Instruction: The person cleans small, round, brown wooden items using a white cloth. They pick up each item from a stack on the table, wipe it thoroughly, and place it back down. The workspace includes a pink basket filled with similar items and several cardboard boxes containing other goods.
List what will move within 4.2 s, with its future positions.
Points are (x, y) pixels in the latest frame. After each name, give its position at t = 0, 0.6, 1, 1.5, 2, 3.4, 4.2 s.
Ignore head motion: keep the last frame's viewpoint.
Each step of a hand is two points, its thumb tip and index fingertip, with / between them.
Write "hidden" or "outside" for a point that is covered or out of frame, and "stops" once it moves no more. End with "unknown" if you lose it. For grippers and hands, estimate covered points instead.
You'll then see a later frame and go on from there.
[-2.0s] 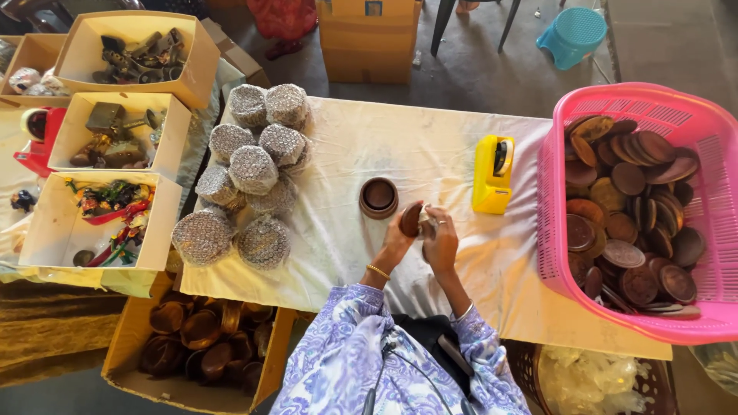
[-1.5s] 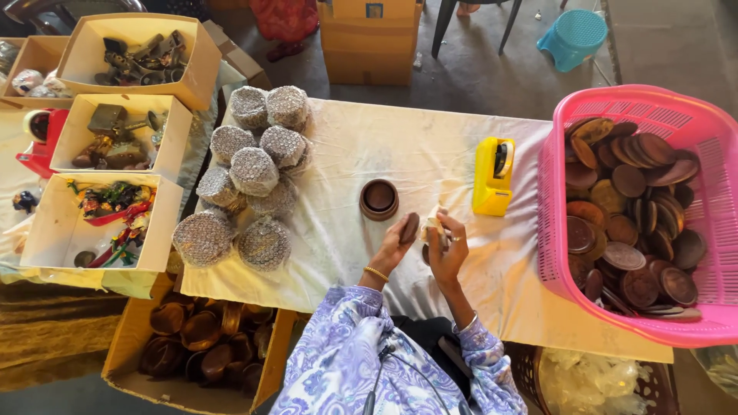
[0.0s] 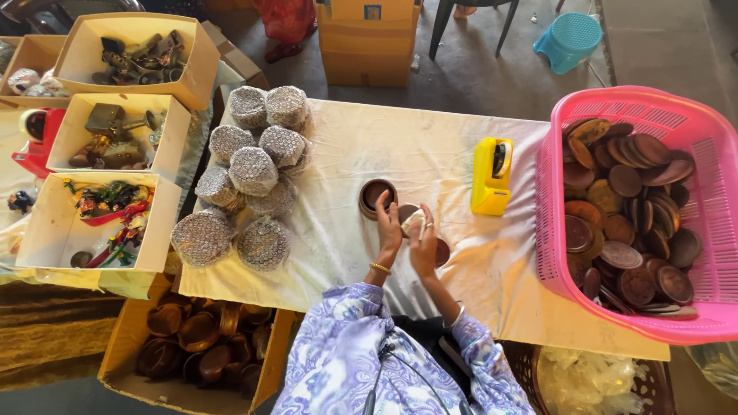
round brown wooden coaster: (408, 217) (420, 247) (416, 214) (419, 219) (419, 227) (413, 215) (392, 205)
small white cloth: (415, 222) (422, 229) (419, 227) (430, 219) stops
left hand: (393, 202)/(386, 190) (416, 228)/(412, 249) (407, 208)/(413, 227) (412, 212)/(416, 230) (415, 215)/(420, 230) (412, 212)/(418, 226) (384, 203)/(389, 182)
right hand: (414, 221)/(418, 206) (422, 219)/(408, 220) (424, 222)/(432, 206) (431, 215)/(427, 204) (428, 218)/(420, 208) (423, 220)/(430, 205) (431, 221)/(439, 201)

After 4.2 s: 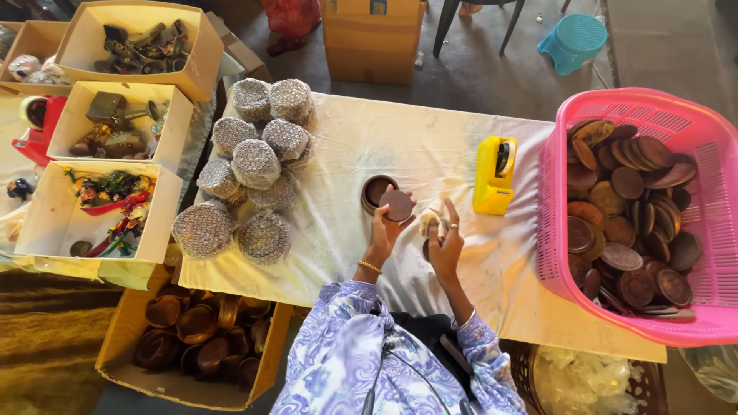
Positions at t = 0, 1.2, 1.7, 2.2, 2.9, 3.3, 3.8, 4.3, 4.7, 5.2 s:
round brown wooden coaster: (395, 205) hidden (416, 239) (413, 228) (407, 212) (410, 211) (413, 220) (417, 230) (419, 237) hidden
small white cloth: (431, 220) (406, 219) (422, 226) (407, 208) (395, 210) (398, 206) (418, 212) (419, 236) (424, 220) (417, 226)
left hand: (387, 203)/(392, 182) (398, 215)/(406, 225) (399, 210)/(434, 232) (385, 206)/(419, 210) (373, 207)/(407, 207) (378, 204)/(411, 201) (393, 210)/(426, 214) (429, 260)/(425, 222) (423, 244)/(420, 232) (422, 239)/(421, 227)
right hand: (434, 222)/(443, 202) (400, 220)/(406, 206) (429, 206)/(427, 206) (403, 225)/(399, 211) (391, 233)/(393, 211) (402, 226)/(401, 203) (406, 217)/(411, 202) (430, 211)/(429, 215) (434, 210)/(427, 204) (423, 218)/(404, 222)

